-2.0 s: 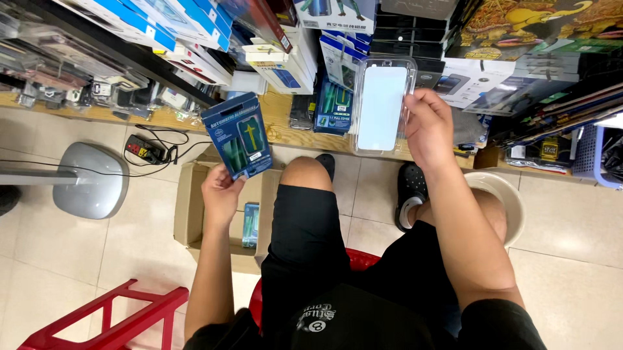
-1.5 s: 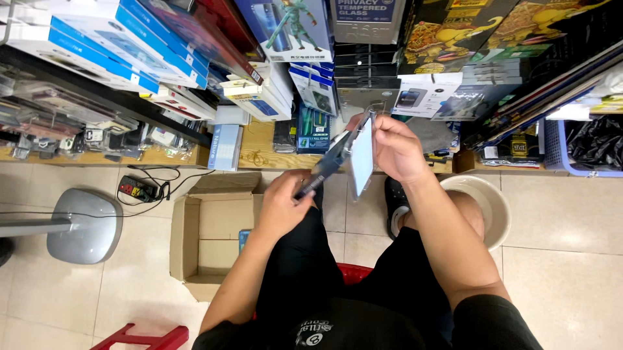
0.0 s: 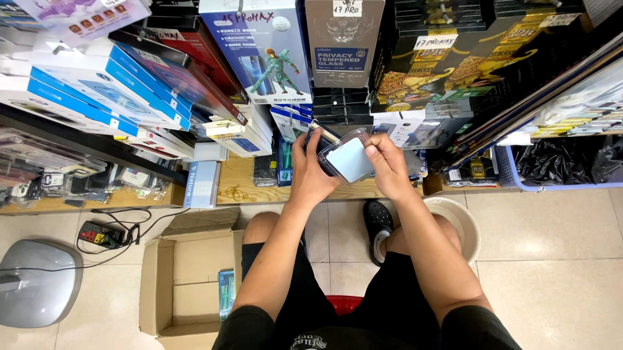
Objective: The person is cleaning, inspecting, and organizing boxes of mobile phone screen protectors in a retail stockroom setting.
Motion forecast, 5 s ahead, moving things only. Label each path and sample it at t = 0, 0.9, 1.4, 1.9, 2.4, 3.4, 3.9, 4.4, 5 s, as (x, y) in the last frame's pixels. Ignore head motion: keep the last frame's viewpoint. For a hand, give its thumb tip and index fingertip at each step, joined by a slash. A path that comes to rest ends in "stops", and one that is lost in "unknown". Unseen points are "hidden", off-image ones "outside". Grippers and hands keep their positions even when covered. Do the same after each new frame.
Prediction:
blue screen protector box: (325, 151) (328, 152) (331, 158) (337, 166) (336, 163) (334, 161) stops
clear plastic tray with screen protector: (350, 158) (371, 136) (393, 131) (383, 124) (361, 127) (345, 134) hidden hidden hidden
left hand: (341, 175)/(318, 128) (336, 167)/(312, 128) (336, 176)/(323, 131) (347, 184)/(334, 137) (347, 183)/(329, 136) (347, 175)/(319, 134) (344, 175)/(318, 133) (342, 176)/(317, 133) (344, 179)/(325, 135)
right hand: (373, 145)/(367, 151) (396, 135)/(388, 138) (421, 135)/(414, 135) (407, 133)/(405, 130) (376, 136)/(381, 134) (358, 151)/(371, 126) (353, 152)/(350, 143) (347, 154)/(345, 139) (352, 149)/(349, 136)

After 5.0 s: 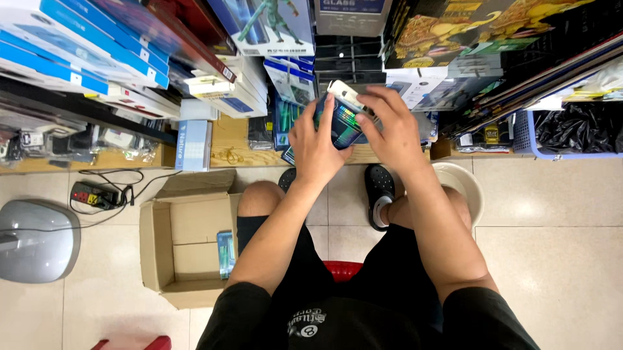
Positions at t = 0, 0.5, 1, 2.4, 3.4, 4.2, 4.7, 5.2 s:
blue screen protector box: (336, 124) (327, 130) (344, 98) (343, 137) (326, 158) (327, 166) (330, 172) (330, 172)
left hand: (348, 147)/(329, 96) (346, 148)/(337, 99) (313, 116)/(269, 104) (330, 131)/(306, 89) (305, 113)/(294, 120) (312, 119)/(309, 118) (321, 130)/(322, 127) (332, 132)/(324, 126)
right hand: (361, 114)/(358, 98) (354, 120)/(353, 106) (390, 94)/(395, 85) (365, 114)/(386, 80) (336, 126)/(354, 116) (339, 123)/(347, 115) (349, 126)/(342, 123) (347, 135)/(345, 126)

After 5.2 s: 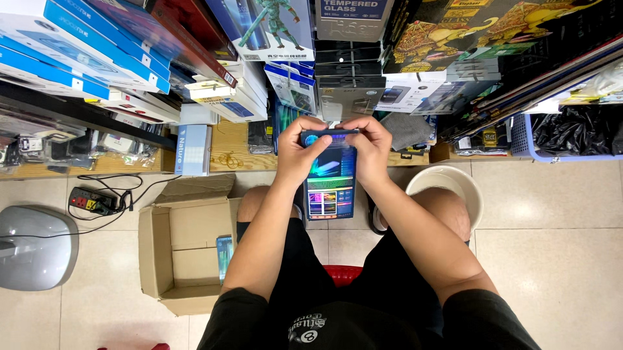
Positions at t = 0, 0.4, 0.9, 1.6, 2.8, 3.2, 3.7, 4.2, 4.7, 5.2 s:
blue screen protector box: (330, 175) (336, 177) (340, 158) (318, 156) (333, 256) (320, 248) (304, 255) (329, 282) (301, 248) (299, 270)
gray cleaning cloth: (408, 129) (408, 129) (408, 129) (406, 131) (311, 251) (306, 315) (361, 313) (321, 286) (309, 329) (375, 267)
left hand: (333, 135)/(324, 129) (335, 135)/(327, 132) (348, 148)/(320, 106) (284, 146)/(310, 95) (291, 199)/(316, 182) (274, 227)/(299, 193) (263, 232)/(287, 189) (292, 237)/(323, 207) (259, 233)/(279, 192) (269, 237)/(286, 221)
right hand: (347, 138)/(345, 130) (351, 135)/(348, 128) (350, 125)/(345, 106) (418, 131)/(430, 143) (308, 285)/(294, 227) outside/(283, 305) (384, 321)/(358, 281) (308, 318)/(299, 275) outside/(289, 333) (403, 271)/(382, 254)

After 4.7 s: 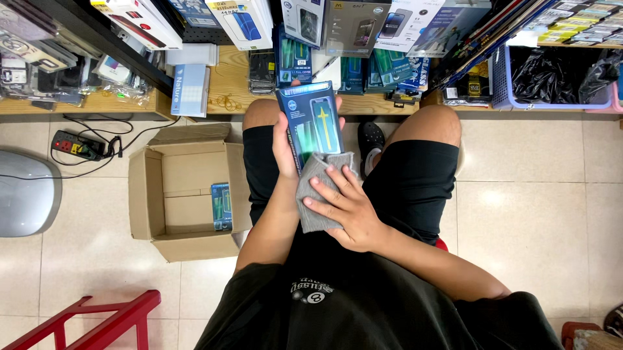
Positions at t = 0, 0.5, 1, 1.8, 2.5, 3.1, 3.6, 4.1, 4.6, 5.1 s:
blue screen protector box: (313, 136) (316, 140) (331, 157) (304, 141) (283, 148) (290, 156) (282, 129) (308, 137) (305, 136) (306, 118)
gray cleaning cloth: (324, 192) (380, 150) (366, 136) (377, 174) (357, 173) (354, 166) (340, 190) (370, 167) (322, 156) (356, 183)
left hand: (278, 113)/(294, 84) (293, 100)/(306, 93) (307, 128)/(308, 97) (246, 127)/(272, 88) (220, 174)/(215, 125) (248, 186)/(216, 144) (303, 126)/(228, 96) (302, 106)/(270, 76) (295, 111)/(267, 85) (290, 105)/(246, 81)
right hand: (328, 236)/(304, 202) (405, 150)/(386, 143) (368, 161)/(362, 123) (363, 178)/(383, 152) (357, 172)/(346, 185) (362, 154)/(345, 150) (361, 172)/(346, 174) (389, 157)/(377, 153) (326, 187)/(319, 156) (362, 180)/(351, 158)

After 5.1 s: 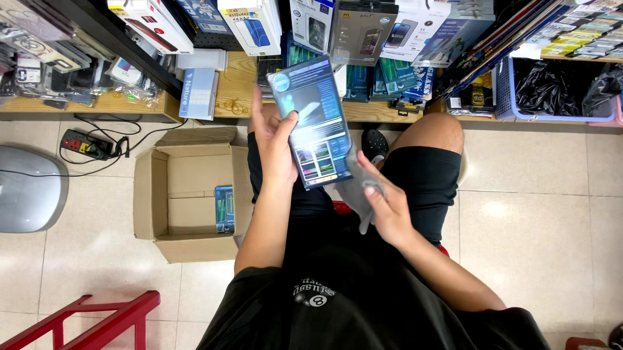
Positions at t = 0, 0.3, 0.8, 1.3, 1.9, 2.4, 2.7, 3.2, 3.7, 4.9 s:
blue screen protector box: (312, 122) (331, 131) (351, 177) (352, 129) (317, 126) (287, 137) (276, 140) (285, 169) (253, 116) (280, 112)
gray cleaning cloth: (360, 187) (370, 179) (370, 108) (350, 158) (339, 189) (352, 186) (339, 201) (343, 197) (454, 101) (405, 90)
left hand: (298, 110)/(256, 86) (321, 127)/(337, 99) (328, 141)/(349, 151) (320, 119)/(361, 119) (287, 115)/(326, 103) (264, 164)/(263, 117) (267, 171)/(258, 125) (303, 184)/(262, 148) (284, 131)/(210, 107) (268, 109)/(248, 88)
right hand: (367, 184)/(356, 163) (371, 167)/(357, 171) (334, 165)/(338, 109) (320, 222)/(321, 162) (346, 211)/(321, 201) (358, 174)/(348, 172) (348, 191)/(338, 189) (352, 183)/(337, 177) (496, 81)/(472, 79) (425, 79)/(446, 77)

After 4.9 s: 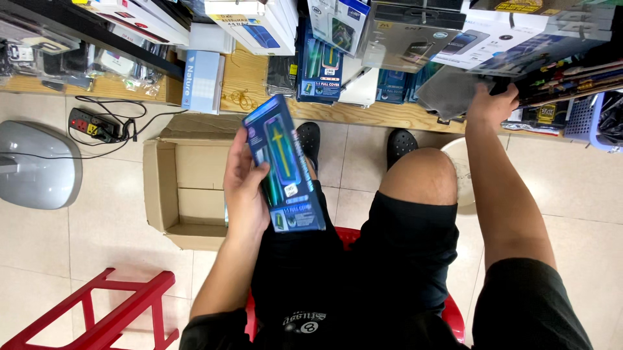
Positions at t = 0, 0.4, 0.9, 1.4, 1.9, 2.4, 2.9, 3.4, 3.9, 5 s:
blue screen protector box: (283, 165) (316, 105) (316, 87) (318, 94) (321, 111) (322, 182) (280, 259) (278, 244) (297, 255) (389, 171)
stack of blue screen protector boxes: (320, 71) (320, 71) (320, 71) (317, 73) (320, 95) (318, 147) (274, 228) (273, 214) (290, 225) (366, 157)
left hand: (267, 166)/(244, 130) (310, 92)/(299, 75) (307, 77)/(295, 68) (325, 80)/(298, 86) (319, 98)/(307, 124) (293, 221)/(267, 158) (283, 273)/(215, 210) (272, 264)/(214, 202) (282, 282)/(227, 216) (250, 111)/(250, 117)
right hand: (481, 86)/(511, 85) (357, 98)/(360, 100) (327, 86)/(336, 84) (322, 82)/(332, 87) (328, 95)/(336, 110) (321, 212)/(337, 168) (281, 266)/(310, 197) (286, 240)/(313, 181) (310, 228)/(326, 189) (393, 168)/(382, 160)

